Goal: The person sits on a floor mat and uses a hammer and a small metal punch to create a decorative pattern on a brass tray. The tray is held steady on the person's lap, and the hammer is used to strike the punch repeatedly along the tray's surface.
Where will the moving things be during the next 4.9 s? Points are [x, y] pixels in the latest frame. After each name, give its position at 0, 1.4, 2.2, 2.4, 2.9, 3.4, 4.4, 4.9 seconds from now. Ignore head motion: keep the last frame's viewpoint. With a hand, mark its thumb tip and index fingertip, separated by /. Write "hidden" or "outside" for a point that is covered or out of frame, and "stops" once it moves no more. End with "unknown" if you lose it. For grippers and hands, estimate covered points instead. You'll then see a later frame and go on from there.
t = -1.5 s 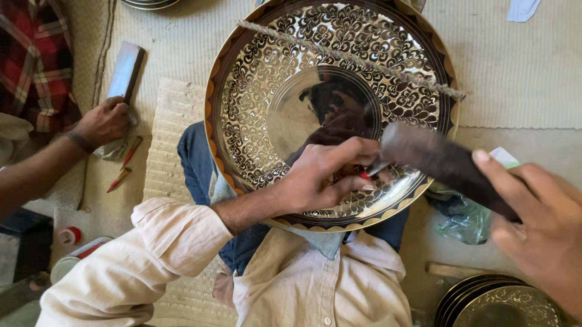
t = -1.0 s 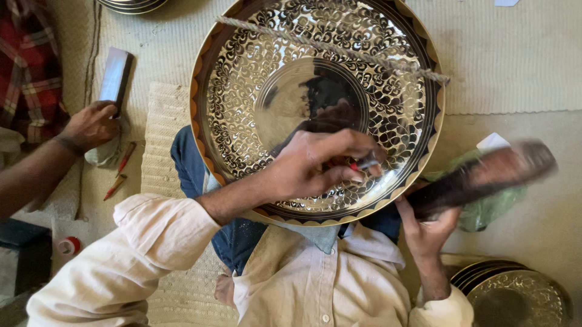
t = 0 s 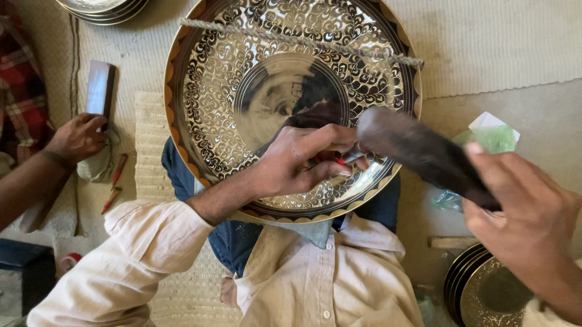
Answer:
dark wooden mallet: [429, 156] [425, 150] [435, 136] [440, 152] [439, 165] [497, 154] [493, 162] [451, 163]
small metal punch with red band: [348, 157] [347, 158] [351, 139] [357, 150] [363, 158] stops
left hand: [349, 171]/[360, 138] [346, 169]/[361, 146] [351, 156]/[359, 123] [355, 164]/[369, 133] [353, 171]/[376, 143] [354, 171]/[377, 140] [357, 174]/[384, 142] [355, 173]/[378, 146]
right hand: [472, 189]/[474, 144] [495, 182]/[471, 134] [475, 185]/[477, 127] [473, 180]/[494, 143] [471, 199]/[505, 166] [468, 196]/[510, 150] [493, 199]/[542, 139] [496, 198]/[499, 157]

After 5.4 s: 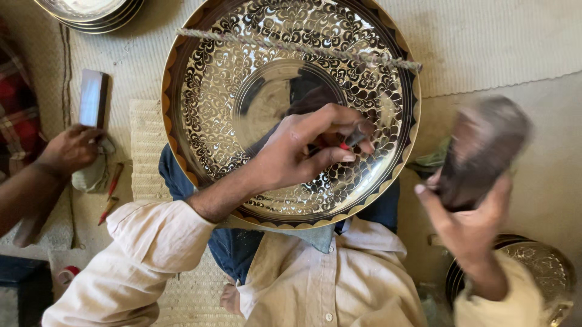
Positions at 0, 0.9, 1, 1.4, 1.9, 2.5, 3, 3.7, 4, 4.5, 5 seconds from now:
dark wooden mallet: [482, 153] [539, 175] [425, 146] [425, 149] [514, 122] [500, 132] [541, 139] [497, 157] [462, 165] [518, 180] [495, 167]
small metal punch with red band: [351, 140] [360, 153] [357, 154] [358, 153] [363, 151] [362, 153] [361, 147] [354, 134] [368, 149] [368, 163] [371, 165]
left hand: [348, 156]/[364, 124] [351, 167]/[376, 134] [352, 166]/[378, 135] [346, 160]/[373, 136] [348, 165]/[377, 132] [350, 167]/[375, 139] [350, 161]/[373, 125] [353, 150]/[367, 110] [358, 171]/[382, 123] [358, 175]/[385, 143] [361, 178]/[390, 147]
right hand: [424, 185]/[480, 155] [464, 188]/[489, 183] [469, 190]/[484, 157] [471, 189]/[477, 148] [470, 186]/[529, 125] [478, 188]/[502, 139] [503, 183]/[513, 171] [432, 188]/[473, 163] [395, 193]/[427, 169] [486, 209]/[546, 186] [478, 212]/[496, 171]

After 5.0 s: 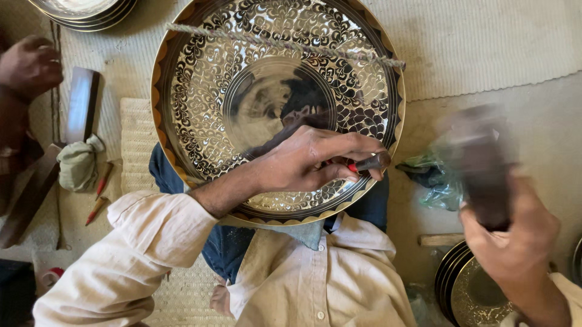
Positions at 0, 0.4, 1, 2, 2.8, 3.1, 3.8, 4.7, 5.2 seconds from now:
dark wooden mallet: [482, 168] [464, 170] [528, 148] [442, 166] [545, 179] [479, 156] [478, 155] [521, 145] [472, 183]
small metal punch with red band: [364, 164] [364, 165] [366, 166] [365, 163] [370, 156] [370, 156] [370, 156] [370, 157] [365, 151]
left hand: [354, 177]/[381, 147] [354, 177]/[384, 150] [353, 179]/[383, 149] [358, 173]/[382, 139] [361, 171]/[383, 137] [362, 171]/[384, 136] [361, 170]/[383, 133] [360, 172]/[386, 137] [356, 164]/[377, 126]
right hand: [467, 212]/[483, 172] [474, 211]/[484, 172] [476, 204]/[485, 169] [477, 207]/[489, 172] [478, 192]/[497, 191] [483, 196]/[493, 156] [478, 192]/[501, 144] [478, 199]/[490, 155] [392, 197]/[432, 184]

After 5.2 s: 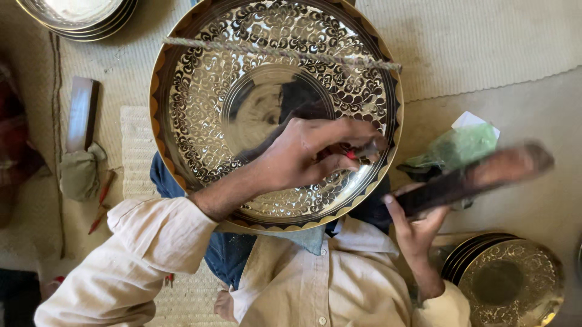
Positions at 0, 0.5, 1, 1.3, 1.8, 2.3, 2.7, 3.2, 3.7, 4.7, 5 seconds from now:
dark wooden mallet: [471, 179] [535, 177] [438, 158] [514, 128] [445, 154] [499, 143] [434, 152] [447, 184] [491, 170] [496, 140] [392, 163]
small metal punch with red band: [361, 151] [363, 153] [363, 154] [365, 154] [364, 155] [366, 154] [362, 150] [310, 163] [315, 179] stops
left hand: [353, 164]/[372, 125] [353, 164]/[378, 134] [353, 168]/[378, 136] [356, 169]/[379, 138] [355, 172]/[380, 139] [358, 169]/[381, 137] [355, 162]/[375, 131] [309, 184]/[316, 146] [306, 192]/[325, 161] [310, 194]/[321, 163] [317, 196]/[322, 163]
right hand: [391, 195]/[431, 182] [469, 197]/[521, 182] [473, 191]/[488, 152] [462, 187]/[506, 133] [484, 197]/[491, 147] [485, 194]/[527, 141] [472, 197]/[473, 149] [383, 198]/[418, 169] [429, 206]/[470, 183] [426, 200]/[459, 155] [430, 200]/[424, 144]

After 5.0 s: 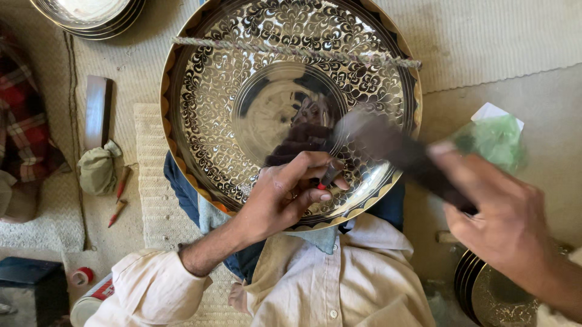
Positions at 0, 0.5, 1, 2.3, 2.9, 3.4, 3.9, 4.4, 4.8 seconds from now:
dark wooden mallet: [407, 159] [416, 162] [410, 166] [405, 153] [380, 155] [375, 153] [395, 119] [382, 153] [384, 153]
small metal punch with red band: [327, 178] [327, 179] [328, 181] [313, 175] stops
left hand: [327, 195]/[332, 161] [327, 196]/[332, 159] [328, 196]/[334, 162] [317, 187]/[311, 158] [321, 188]/[316, 164] [320, 187]/[310, 162] [320, 185]/[313, 159] stops
right hand: [448, 198]/[443, 139] [449, 203]/[453, 134] [449, 210]/[442, 152] [461, 182]/[442, 133] [457, 189]/[407, 134] [446, 176]/[403, 125] [441, 172]/[428, 93] [450, 181]/[407, 126] [455, 181]/[411, 126]

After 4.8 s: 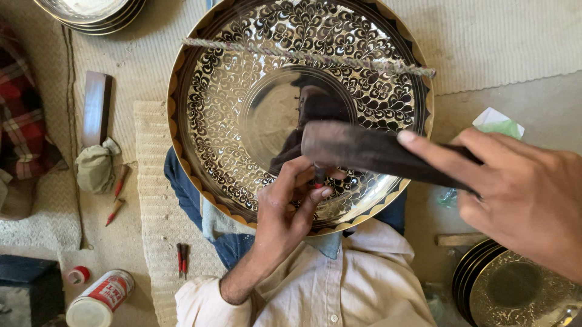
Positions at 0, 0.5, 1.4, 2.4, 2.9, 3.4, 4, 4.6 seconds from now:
dark wooden mallet: [389, 154] [392, 149] [511, 215] [561, 213] [536, 110] [411, 157] [416, 149] [423, 156]
small metal punch with red band: [319, 179] [307, 177] outside [341, 176] [342, 172] [338, 176] stops
left hand: [323, 187]/[320, 160] [316, 186]/[309, 160] [348, 314]/[369, 296] [337, 187]/[351, 161] [337, 182]/[348, 157] [340, 183]/[347, 158] [344, 188]/[350, 159] [344, 186]/[353, 158]
right hand: [459, 185]/[418, 128] [450, 186]/[426, 127] [413, 194]/[479, 179] [507, 199]/[537, 194] [455, 180]/[494, 136] [469, 183]/[435, 140] [465, 190]/[449, 128] [477, 194]/[458, 137]

